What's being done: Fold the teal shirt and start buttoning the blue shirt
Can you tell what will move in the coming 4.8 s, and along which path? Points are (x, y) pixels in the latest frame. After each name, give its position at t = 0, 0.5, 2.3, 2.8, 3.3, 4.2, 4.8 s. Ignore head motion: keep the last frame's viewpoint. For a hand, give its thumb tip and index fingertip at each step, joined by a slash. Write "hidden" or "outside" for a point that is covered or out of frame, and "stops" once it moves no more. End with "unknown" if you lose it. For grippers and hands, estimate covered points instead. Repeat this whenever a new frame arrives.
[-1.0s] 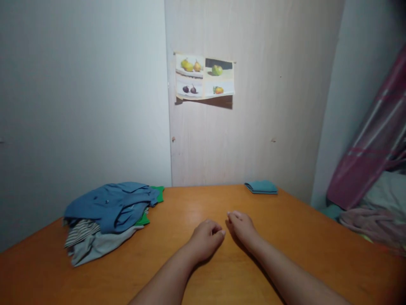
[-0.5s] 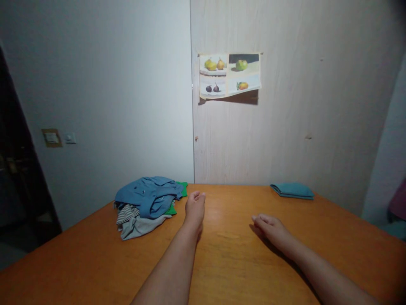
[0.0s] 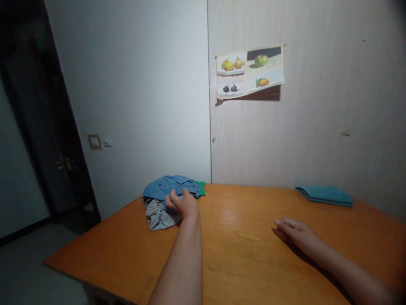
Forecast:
blue button-up shirt: (171, 186) (172, 187) (194, 184) (228, 210) (240, 218) (267, 239) (256, 245)
left hand: (183, 192)/(174, 190) (189, 192)/(181, 190) (214, 191)/(216, 188) (278, 242)/(275, 244) (229, 197)/(228, 191) (259, 238)/(256, 242) (233, 222)/(234, 221)
right hand: (276, 222)/(287, 237) (275, 223)/(286, 238) (274, 226)/(286, 238) (276, 224)/(280, 236) (275, 229)/(268, 226) (298, 207)/(295, 216) (296, 206)/(295, 214)

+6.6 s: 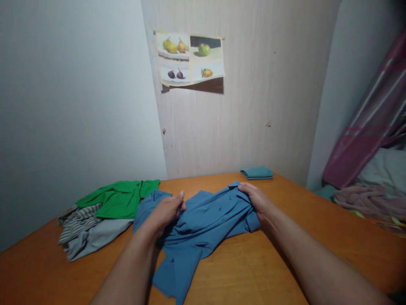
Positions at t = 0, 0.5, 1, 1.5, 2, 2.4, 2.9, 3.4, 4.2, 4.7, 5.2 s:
blue button-up shirt: (200, 223) (205, 228) (206, 234) (195, 213) (195, 211) (195, 213) (193, 211) (204, 236) (204, 236) (203, 238) (204, 239)
left hand: (185, 192)/(185, 210) (205, 203)/(203, 209) (216, 215)/(216, 212) (222, 222)/(221, 214) (227, 227)/(224, 222) (227, 231)/(225, 227) (223, 222)/(214, 224) (210, 214)/(206, 207) (207, 216)/(209, 212) (208, 219)/(211, 215) (212, 223)/(211, 220)
right hand: (238, 188)/(237, 188) (237, 188)/(235, 186) (237, 187)/(233, 184) (234, 190)/(229, 188) (234, 197)/(225, 191) (235, 195)/(228, 188) (235, 192)/(231, 188) (218, 212)/(216, 214) (216, 219)/(218, 219) (217, 216)/(219, 216) (217, 220)/(217, 221)

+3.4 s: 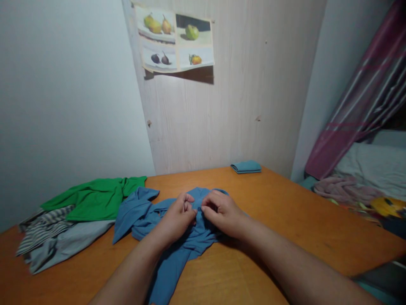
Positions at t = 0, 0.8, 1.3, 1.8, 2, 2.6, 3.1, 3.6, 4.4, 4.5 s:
left hand: (198, 211)/(194, 203) (195, 212)/(198, 208) (196, 215)/(199, 212) (200, 220)/(199, 217) (200, 218)/(199, 217) (203, 215)/(203, 217) (203, 218)/(207, 221) (206, 218)/(208, 221) (201, 211)/(204, 219) (202, 214)/(204, 218)
right hand: (206, 208)/(205, 210) (205, 215)/(207, 215) (206, 212)/(207, 213) (205, 216)/(206, 217) (205, 214)/(206, 217) (206, 210)/(205, 210) (207, 211)/(206, 202) (208, 211)/(205, 200) (202, 225)/(194, 201) (200, 226)/(193, 201)

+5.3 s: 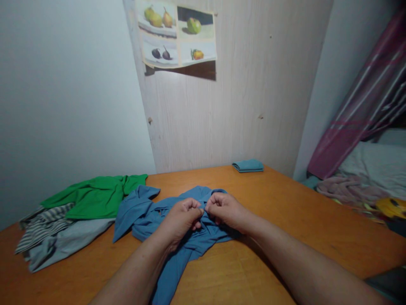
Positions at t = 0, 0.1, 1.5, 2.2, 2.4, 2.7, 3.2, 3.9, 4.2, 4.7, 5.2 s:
left hand: (205, 211)/(201, 211) (205, 211)/(201, 212) (204, 208)/(205, 208) (203, 210)/(201, 215) (200, 219)/(201, 218) (199, 218)/(201, 217) (206, 211)/(202, 208) (203, 210)/(200, 214) (201, 210)/(200, 214) (204, 215)/(199, 216) (207, 214)/(202, 214)
right hand: (207, 210)/(210, 210) (208, 210)/(210, 211) (210, 205)/(210, 207) (206, 219)/(207, 224) (216, 197)/(215, 200) (210, 209)/(215, 213) (212, 208)/(211, 209) (209, 212)/(210, 212) (209, 214)/(209, 213) (206, 216)/(210, 216) (206, 212)/(211, 212)

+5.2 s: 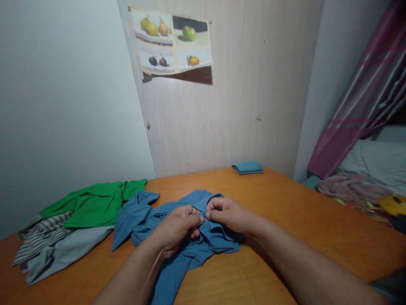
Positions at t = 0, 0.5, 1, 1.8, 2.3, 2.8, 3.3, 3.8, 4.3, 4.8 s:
blue button-up shirt: (193, 242) (194, 242) (195, 241) (197, 240) (193, 237) (200, 240) (200, 238) (190, 233) (189, 234) (189, 237)
left hand: (207, 219)/(201, 219) (207, 217)/(201, 218) (204, 216)/(200, 218) (207, 214)/(202, 216) (195, 201)/(194, 207) (202, 220)/(197, 211) (185, 198)/(186, 202) (160, 192)/(162, 191) (155, 190)/(159, 188) unknown
right hand: (206, 217)/(211, 217) (206, 214)/(211, 215) (207, 216)/(210, 217) (208, 214)/(211, 215) (220, 205)/(217, 202) (227, 226)/(210, 239) (219, 193)/(222, 188) (220, 193)/(218, 196) (224, 189)/(221, 193) (220, 192)/(217, 197)

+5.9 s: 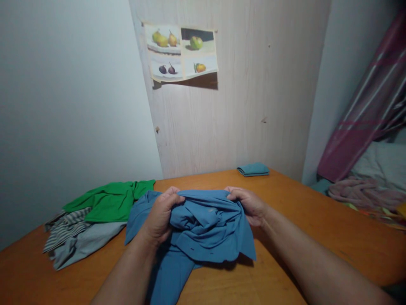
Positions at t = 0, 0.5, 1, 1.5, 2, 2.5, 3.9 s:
blue button-up shirt: (193, 229) (195, 232) (196, 233) (205, 235) (201, 233) stops
left hand: (185, 199)/(180, 199) (189, 199)/(185, 200) (192, 198)/(186, 193) (211, 211)/(207, 212) (204, 205)/(201, 210) (201, 199)/(200, 212) (195, 200)/(192, 214)
right hand: (229, 201)/(227, 198) (221, 202)/(213, 203) (223, 197)/(215, 198) (222, 193)/(215, 191) (223, 192)/(215, 189) (224, 191)/(216, 189) (224, 190)/(220, 189)

